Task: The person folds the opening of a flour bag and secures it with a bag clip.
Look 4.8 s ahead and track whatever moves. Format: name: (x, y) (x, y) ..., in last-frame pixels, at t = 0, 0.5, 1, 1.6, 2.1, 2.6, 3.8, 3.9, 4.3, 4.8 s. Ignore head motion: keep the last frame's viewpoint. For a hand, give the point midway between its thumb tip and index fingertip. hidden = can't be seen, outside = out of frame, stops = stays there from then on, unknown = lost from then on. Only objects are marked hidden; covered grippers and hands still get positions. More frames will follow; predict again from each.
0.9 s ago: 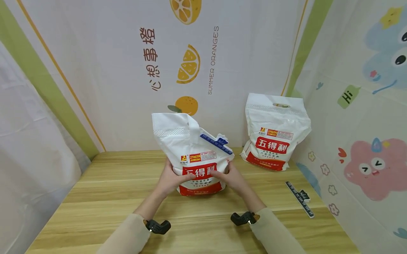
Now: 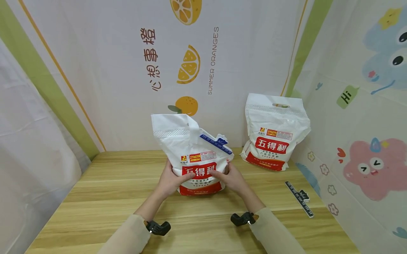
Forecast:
white flour bag with blue clip: (196, 156) (196, 155) (195, 155) (190, 155) (184, 154) (178, 153) (163, 151) (162, 151) (156, 149) (149, 148)
left hand: (185, 164) (185, 164) (184, 163) (179, 163) (174, 163) (168, 163) (153, 161) (152, 160) (146, 159) (139, 157)
right hand: (211, 166) (211, 165) (210, 165) (205, 164) (200, 163) (195, 162) (181, 161) (179, 160) (173, 159) (166, 156)

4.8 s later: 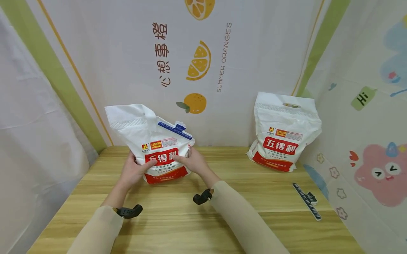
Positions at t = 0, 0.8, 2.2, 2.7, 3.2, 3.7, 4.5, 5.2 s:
white flour bag with blue clip: (156, 144) (146, 138) (145, 135) stops
left hand: (146, 153) (135, 149) (130, 148) (134, 157) (160, 165) (181, 169) (217, 174) (248, 158)
right hand: (173, 153) (164, 148) (171, 145) (188, 150) (202, 162) (216, 166) (260, 163) (297, 152)

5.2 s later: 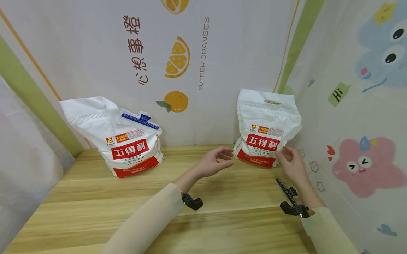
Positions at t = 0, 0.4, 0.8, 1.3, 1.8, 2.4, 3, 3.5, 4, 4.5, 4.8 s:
white flour bag with red label, no clip: (266, 129) (266, 129) (266, 129) (266, 130) (261, 133) (254, 135) (244, 139) (235, 141) (230, 143) (224, 145) (222, 146)
left hand: (231, 157) (238, 141) (247, 137) (244, 136) (246, 142) (239, 145) (229, 149) (220, 152) (214, 154) (208, 157) (206, 158)
right hand: (278, 149) (281, 144) (274, 142) (272, 143) (267, 148) (260, 149) (252, 151) (245, 156) (240, 156) (236, 158) (233, 158)

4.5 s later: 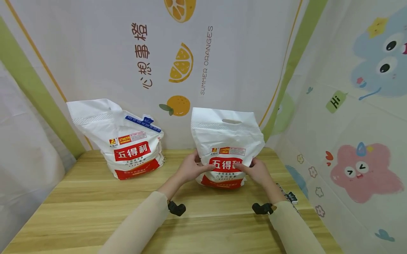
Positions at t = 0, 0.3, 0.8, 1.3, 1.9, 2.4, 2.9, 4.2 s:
white flour bag with red label, no clip: (225, 148) (223, 149) (218, 151) (213, 153) (206, 155) (200, 157) (196, 158) (190, 159)
left hand: (209, 160) (206, 161) (201, 163) (195, 166) (188, 169) (181, 170) (176, 172) (168, 173)
right hand: (236, 161) (233, 162) (229, 163) (224, 165) (218, 169) (212, 170) (208, 172) (201, 173)

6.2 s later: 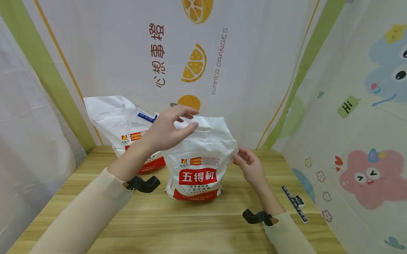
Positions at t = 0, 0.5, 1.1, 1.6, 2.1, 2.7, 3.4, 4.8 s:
left hand: (194, 120) (210, 120) (208, 119) (211, 124) (213, 133) (209, 138) (209, 133) (207, 136)
right hand: (230, 153) (228, 153) (228, 153) (232, 153) (229, 156) (224, 155) (221, 155) (215, 150)

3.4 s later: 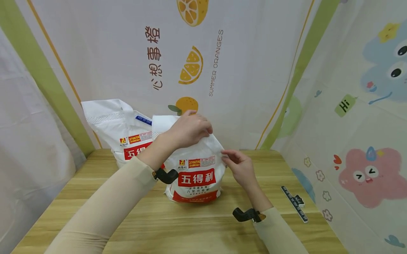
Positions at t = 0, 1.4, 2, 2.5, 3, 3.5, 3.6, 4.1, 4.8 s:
right hand: (219, 156) (213, 151) (215, 151) (222, 158) (222, 155) (220, 155) (219, 153) (214, 150) (211, 148)

